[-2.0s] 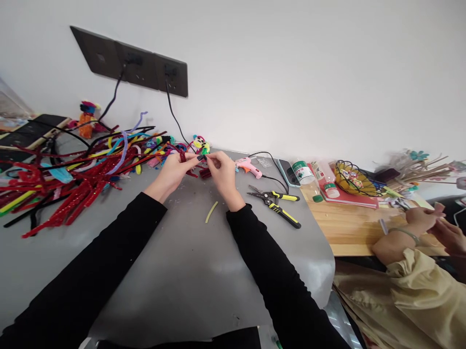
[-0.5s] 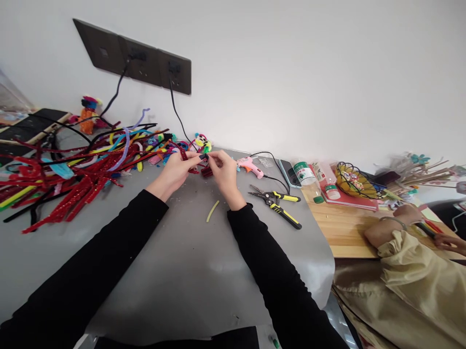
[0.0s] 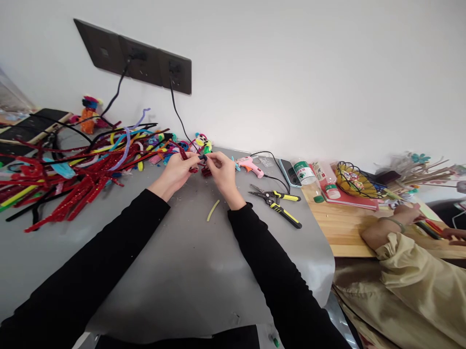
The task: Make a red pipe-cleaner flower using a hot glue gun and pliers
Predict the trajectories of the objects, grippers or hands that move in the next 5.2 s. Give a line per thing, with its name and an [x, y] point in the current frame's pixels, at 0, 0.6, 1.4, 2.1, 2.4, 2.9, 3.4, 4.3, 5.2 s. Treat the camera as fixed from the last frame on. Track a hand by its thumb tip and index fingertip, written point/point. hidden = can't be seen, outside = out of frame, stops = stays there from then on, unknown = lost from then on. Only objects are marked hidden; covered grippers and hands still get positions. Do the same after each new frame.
left hand: [202, 162]/[190, 163] [206, 159]/[202, 161] [201, 161]/[200, 162] [204, 161]/[196, 164] [202, 163]/[197, 166] [202, 161]/[199, 164] [201, 164]/[205, 164] [202, 171]/[201, 174] [199, 161]/[198, 165]
right hand: [205, 157]/[203, 159] [210, 154]/[206, 159] [207, 157]/[203, 160] [207, 157]/[204, 159] [205, 159]/[203, 160] [204, 156]/[204, 158] [206, 159]/[206, 160] [209, 167]/[204, 169] [201, 160]/[205, 163]

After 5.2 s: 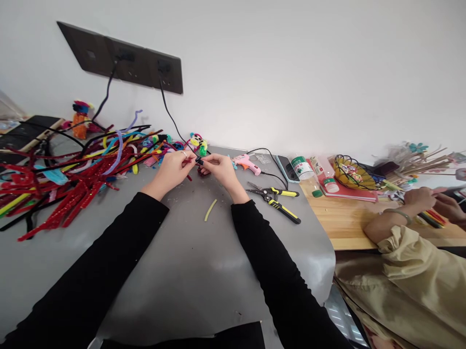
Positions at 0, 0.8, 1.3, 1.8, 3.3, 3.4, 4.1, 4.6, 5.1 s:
folded dark red pipe cleaner: [192, 161] [188, 154] [188, 155] [193, 156] [198, 152] stops
left hand: [194, 161]/[193, 166] [190, 156]/[191, 151] [191, 150]/[192, 154] [198, 157]/[197, 159] [192, 153]/[201, 152] [192, 153]/[201, 153] [194, 152]/[197, 151] [195, 152]/[194, 147] [193, 147]/[190, 150]
right hand: [196, 160]/[200, 163] [203, 160]/[199, 156] [191, 164]/[190, 164] [196, 156]/[201, 156] [203, 154]/[203, 150] stops

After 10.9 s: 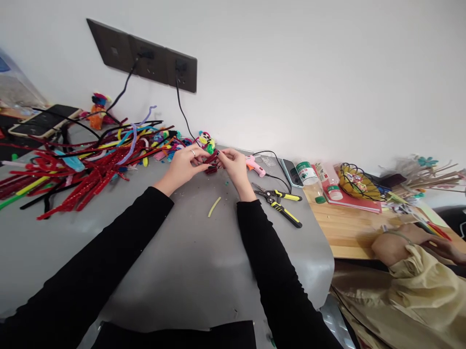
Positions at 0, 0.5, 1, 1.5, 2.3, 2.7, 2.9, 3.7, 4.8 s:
pink hot glue gun: [253, 164] [253, 164] [253, 164] [253, 164] [254, 150] [247, 147] [243, 143] [229, 152] [226, 154]
left hand: [211, 162]/[210, 159] [205, 149]/[199, 149] [202, 156]/[206, 155] [205, 152]/[200, 151] [211, 163]/[205, 159] [206, 164]/[203, 162] [207, 164]/[204, 161] [206, 167]/[204, 166] [203, 168]/[202, 167]
right hand: [214, 148]/[218, 154] [215, 149]/[219, 155] [211, 153]/[213, 155] [213, 156]/[212, 154] [254, 159]/[260, 154] [252, 153]/[254, 145] [247, 153]/[252, 143] [237, 158]/[240, 154] [234, 159]/[236, 155]

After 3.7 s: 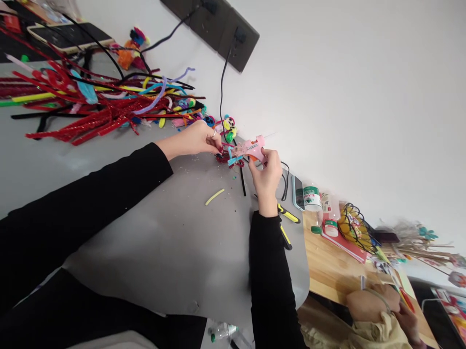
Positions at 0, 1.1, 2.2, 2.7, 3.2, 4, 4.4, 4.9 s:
folded dark red pipe cleaner: [225, 152] [222, 151] [223, 151] [224, 149] [226, 150] [228, 152] [230, 148] [234, 138]
pink hot glue gun: [250, 149] [246, 149] [249, 149] [255, 149] [260, 150] [267, 151] [272, 155] [263, 166]
left hand: [220, 155]/[218, 153] [216, 154]/[216, 152] [216, 154]/[216, 153] [214, 152]/[216, 153] [216, 154]/[215, 154] [217, 154]/[215, 154] [219, 146]/[216, 143] [227, 135]/[219, 133]
right hand: [254, 158]/[258, 155] [250, 158]/[253, 154] [254, 158]/[256, 155] [261, 159]/[261, 155] [265, 159]/[267, 156] [270, 160]/[274, 156] [272, 164]/[277, 161] [269, 158]/[267, 156]

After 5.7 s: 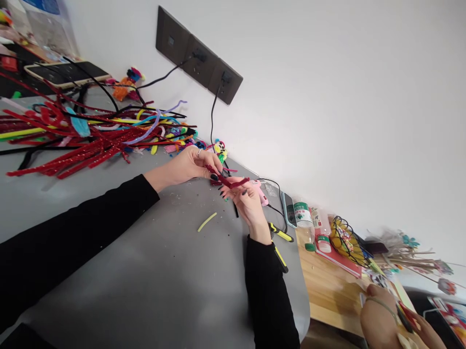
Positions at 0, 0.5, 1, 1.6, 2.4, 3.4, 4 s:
folded dark red pipe cleaner: [229, 183] [219, 142] [197, 123] [213, 142] [210, 132] [229, 173] [228, 183]
left hand: [221, 180]/[210, 176] [203, 140]/[196, 137] [189, 132]/[183, 131] [203, 150]/[198, 146] [198, 143]/[195, 141] [222, 172]/[217, 165] [224, 182]/[223, 177]
right hand: [242, 189]/[226, 181] [268, 176]/[266, 170] [277, 184]/[278, 178] [276, 184]/[274, 178] [268, 182]/[269, 178] [247, 183]/[236, 171] [231, 195]/[226, 178]

